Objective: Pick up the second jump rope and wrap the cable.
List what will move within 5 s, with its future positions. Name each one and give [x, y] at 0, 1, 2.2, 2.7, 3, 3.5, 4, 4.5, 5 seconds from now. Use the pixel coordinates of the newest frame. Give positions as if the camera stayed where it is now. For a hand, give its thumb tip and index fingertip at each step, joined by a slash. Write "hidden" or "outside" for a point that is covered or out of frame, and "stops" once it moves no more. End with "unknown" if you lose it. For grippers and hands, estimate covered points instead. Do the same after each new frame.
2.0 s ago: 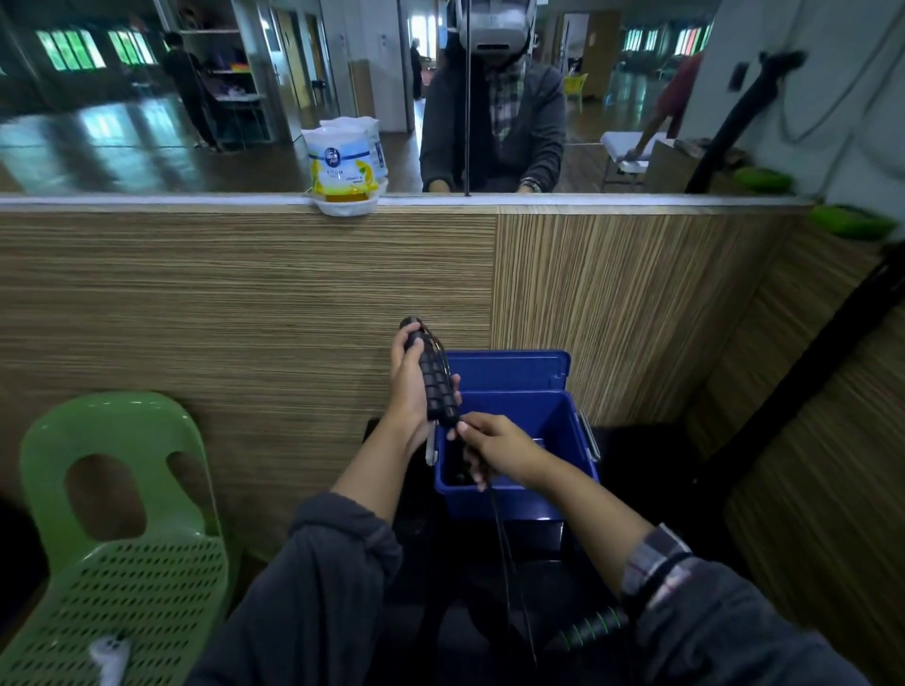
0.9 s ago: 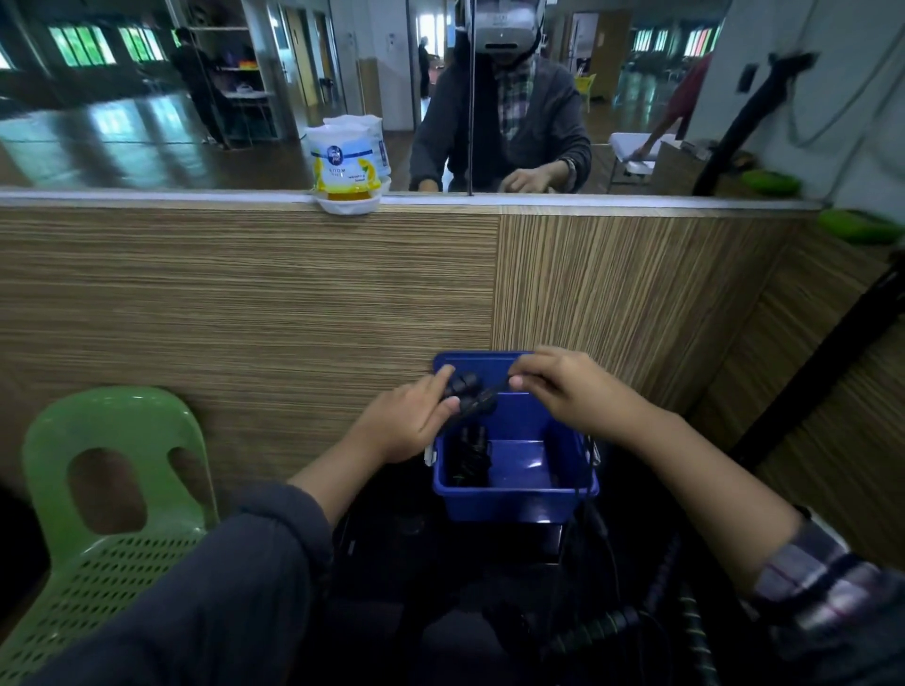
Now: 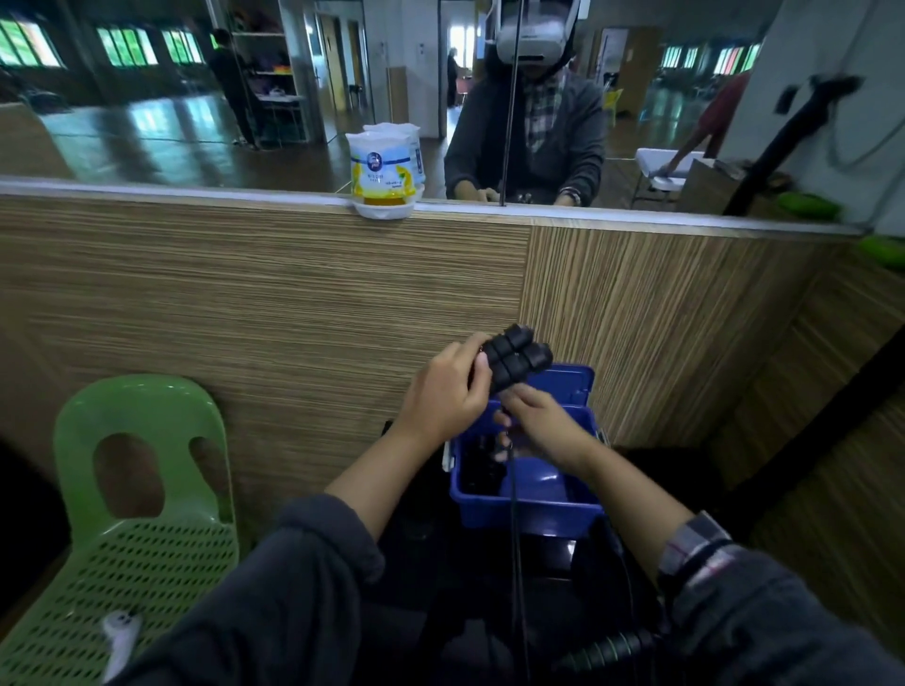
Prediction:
jump rope with black handles: [498, 364] [488, 402] [466, 361] [467, 409] [502, 435] [516, 467] [507, 421] [449, 352] [487, 439]
left hand: [485, 351]/[486, 333] [479, 386]/[468, 405] [452, 354]/[452, 347] [456, 405]/[447, 389] [496, 412]/[497, 412] [521, 465]/[522, 439] [491, 414]/[508, 384] [441, 352]/[436, 343] [478, 436]/[475, 409]
right hand: [498, 391]/[485, 402] [501, 370]/[504, 388] [478, 441]/[466, 460] [471, 444]/[475, 475] [502, 412]/[514, 434] [521, 443]/[520, 443] [523, 408]/[506, 412] [485, 451]/[481, 478] [500, 426]/[500, 449]

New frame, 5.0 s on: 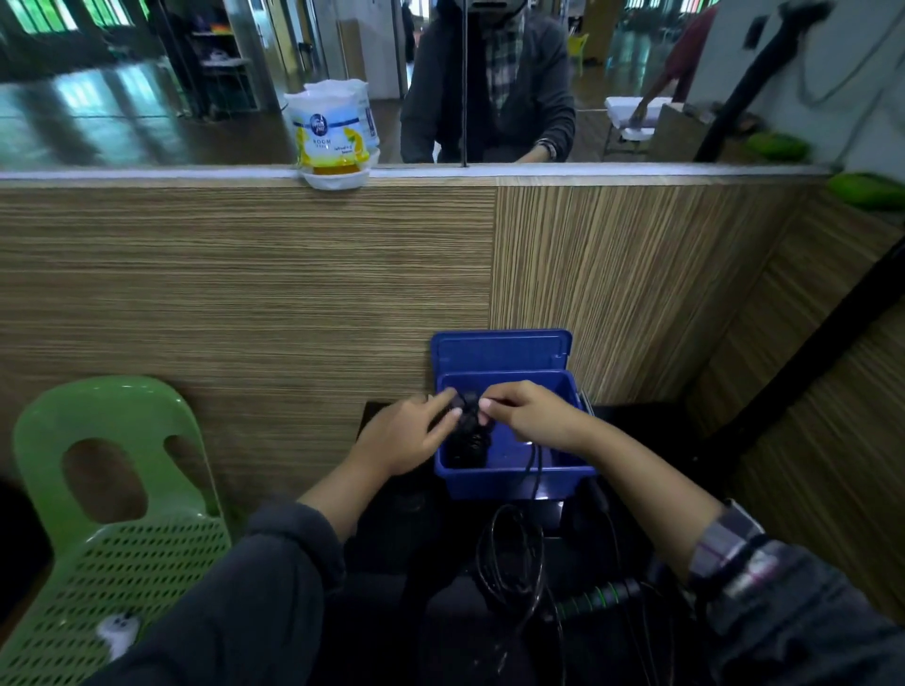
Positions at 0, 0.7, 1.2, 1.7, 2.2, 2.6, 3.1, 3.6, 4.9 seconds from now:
jump rope with black handles: [465, 414] [466, 440] [396, 413] [346, 427] [382, 438] [406, 450] [392, 444] [377, 442] [436, 430]
left hand: [456, 412]/[452, 384] [467, 446]/[477, 405] [408, 415]/[398, 391] [355, 424]/[341, 412] [394, 439]/[381, 415] [416, 459]/[413, 419] [400, 451]/[396, 413] [385, 442]/[375, 415] [444, 439]/[435, 404]
right hand: [477, 401]/[479, 424] [484, 389]/[466, 399] [543, 460]/[547, 475] [682, 470]/[670, 487] [637, 506]/[656, 498] [535, 444]/[530, 413] [483, 449]/[495, 401] [477, 430]/[477, 434] [578, 540]/[592, 551]

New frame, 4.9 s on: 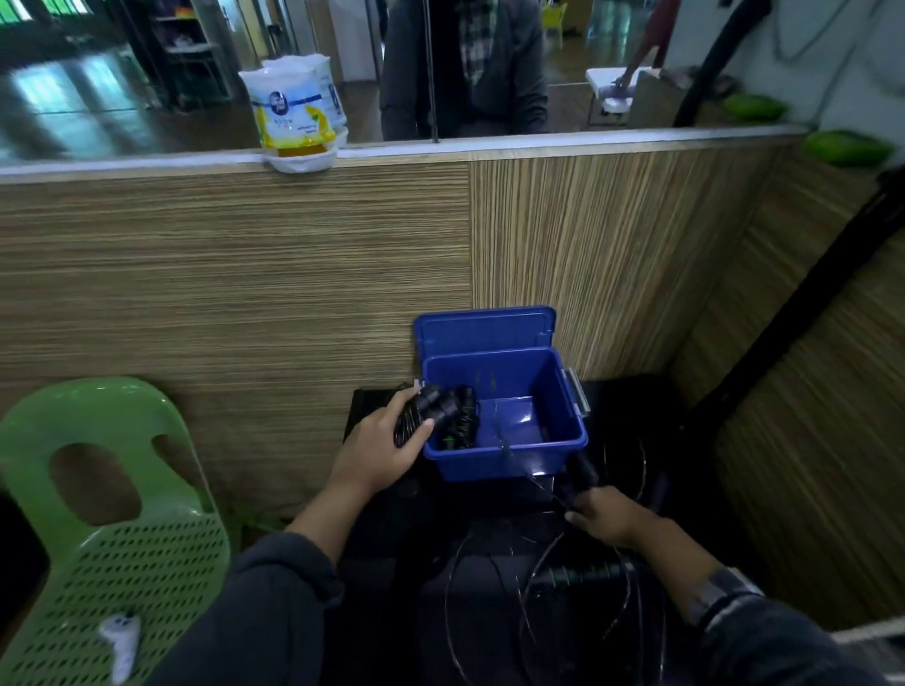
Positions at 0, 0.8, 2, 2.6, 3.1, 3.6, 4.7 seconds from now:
jump rope with black handles: [421, 413] [458, 391] [401, 334] [468, 426] [485, 413] [422, 349] [484, 441]
left hand: [429, 421]/[418, 387] [464, 403]/[463, 352] [406, 330]/[368, 306] [455, 428]/[455, 390] [493, 426]/[490, 366] [425, 351]/[411, 324] [492, 459]/[483, 383]
right hand: [568, 512]/[583, 522] [504, 396]/[496, 348] [449, 421]/[453, 446] [480, 381]/[485, 393] [483, 373]/[486, 395] [474, 410]/[480, 407] [492, 401]/[507, 400]

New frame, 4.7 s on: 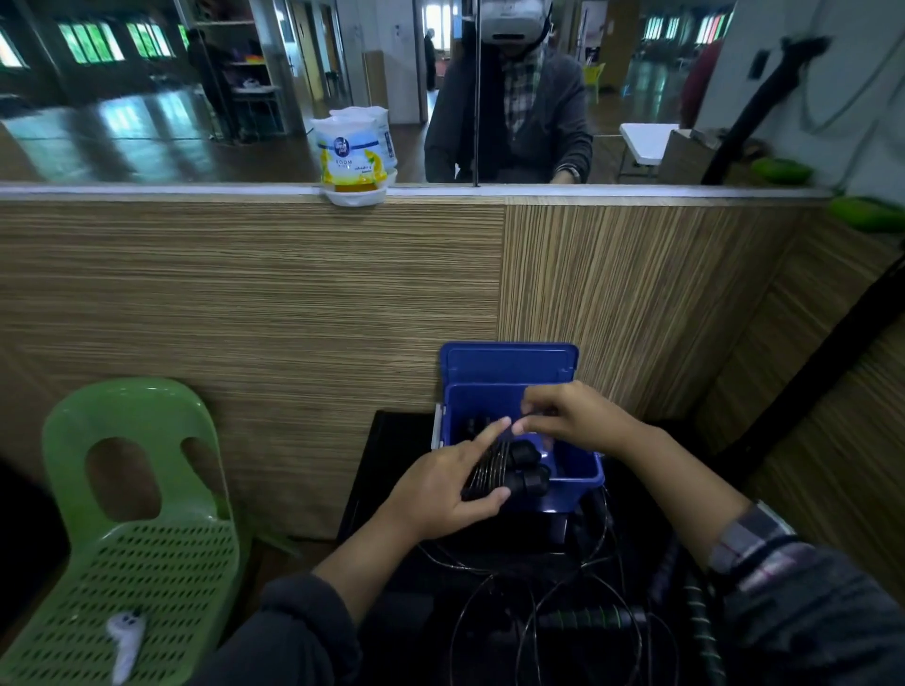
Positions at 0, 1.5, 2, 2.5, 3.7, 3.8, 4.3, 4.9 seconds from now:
jump rope with black handles: [502, 467] [465, 433] [477, 444] [483, 459] [512, 481] [509, 481] [506, 468] [499, 468]
left hand: [509, 485]/[505, 411] [451, 432]/[447, 418] [502, 461]/[477, 434] [523, 472]/[483, 453] [522, 490]/[516, 457] [518, 487]/[513, 453] [504, 479]/[495, 423] [504, 486]/[500, 428]
right hand: [512, 428]/[527, 430] [493, 449]/[481, 444] [504, 458]/[504, 451] [501, 465]/[514, 448] [522, 461]/[515, 461] [527, 462]/[520, 457] [525, 458]/[518, 442] [523, 456]/[510, 436]

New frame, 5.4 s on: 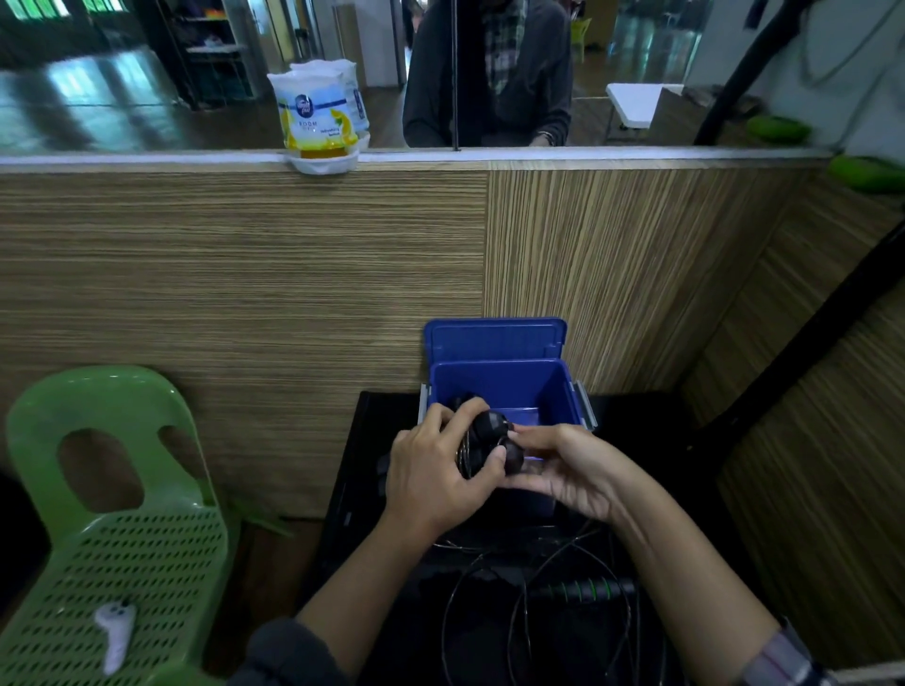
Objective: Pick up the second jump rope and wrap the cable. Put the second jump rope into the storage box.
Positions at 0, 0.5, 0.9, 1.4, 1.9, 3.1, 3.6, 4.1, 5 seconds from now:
jump rope with black handles: [482, 444] [485, 452] [480, 430] [493, 455] [495, 460] [511, 419] [501, 433] [505, 427] [510, 429]
left hand: [503, 446]/[487, 400] [490, 458]/[490, 414] [492, 434]/[481, 401] [479, 404]/[488, 387] [482, 393]/[492, 394] [455, 423]/[437, 392] [456, 424]/[431, 391] [460, 425]/[440, 396] [590, 582]/[594, 557]
right hand: [507, 443]/[488, 436] [502, 463]/[485, 452] [487, 441]/[473, 416] [493, 439]/[510, 401] [484, 505]/[509, 390] [510, 435]/[523, 378] [499, 448]/[518, 397] [516, 447]/[519, 423] [630, 554]/[622, 522]

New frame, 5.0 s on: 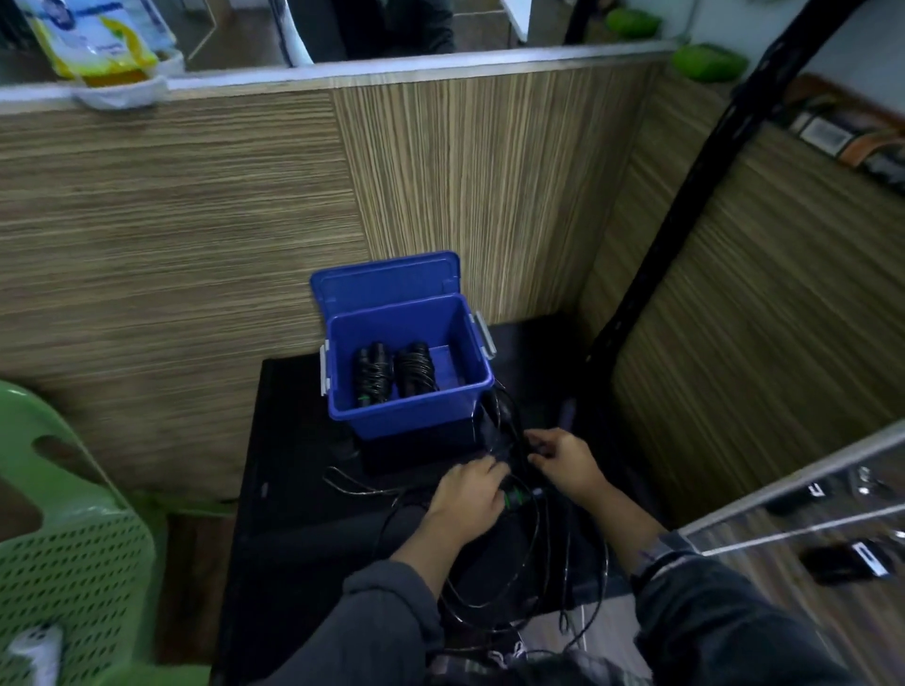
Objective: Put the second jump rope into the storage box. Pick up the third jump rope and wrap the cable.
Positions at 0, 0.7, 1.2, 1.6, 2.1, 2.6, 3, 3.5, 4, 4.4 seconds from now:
jump rope with green-striped handles: [520, 496] [534, 498] [531, 454] [524, 464] [554, 462] [549, 465] [540, 472] [544, 460] [545, 439] [516, 437]
left hand: [499, 495]/[504, 472] [492, 510]/[493, 477] [473, 455]/[484, 436] [475, 491]/[471, 470] [516, 490]/[538, 446] [500, 493]/[522, 464] [504, 503]/[465, 517] [513, 491]/[548, 467] [508, 465]/[540, 447] [503, 454]/[510, 412]
right hand: [534, 462]/[526, 435] [584, 502]/[582, 454] [565, 453]/[573, 435] [551, 463]/[556, 444] [561, 488]/[572, 471] [557, 494]/[566, 472] [549, 495]/[556, 475] [549, 479]/[553, 461] [554, 441]/[554, 429] [516, 449]/[505, 420]

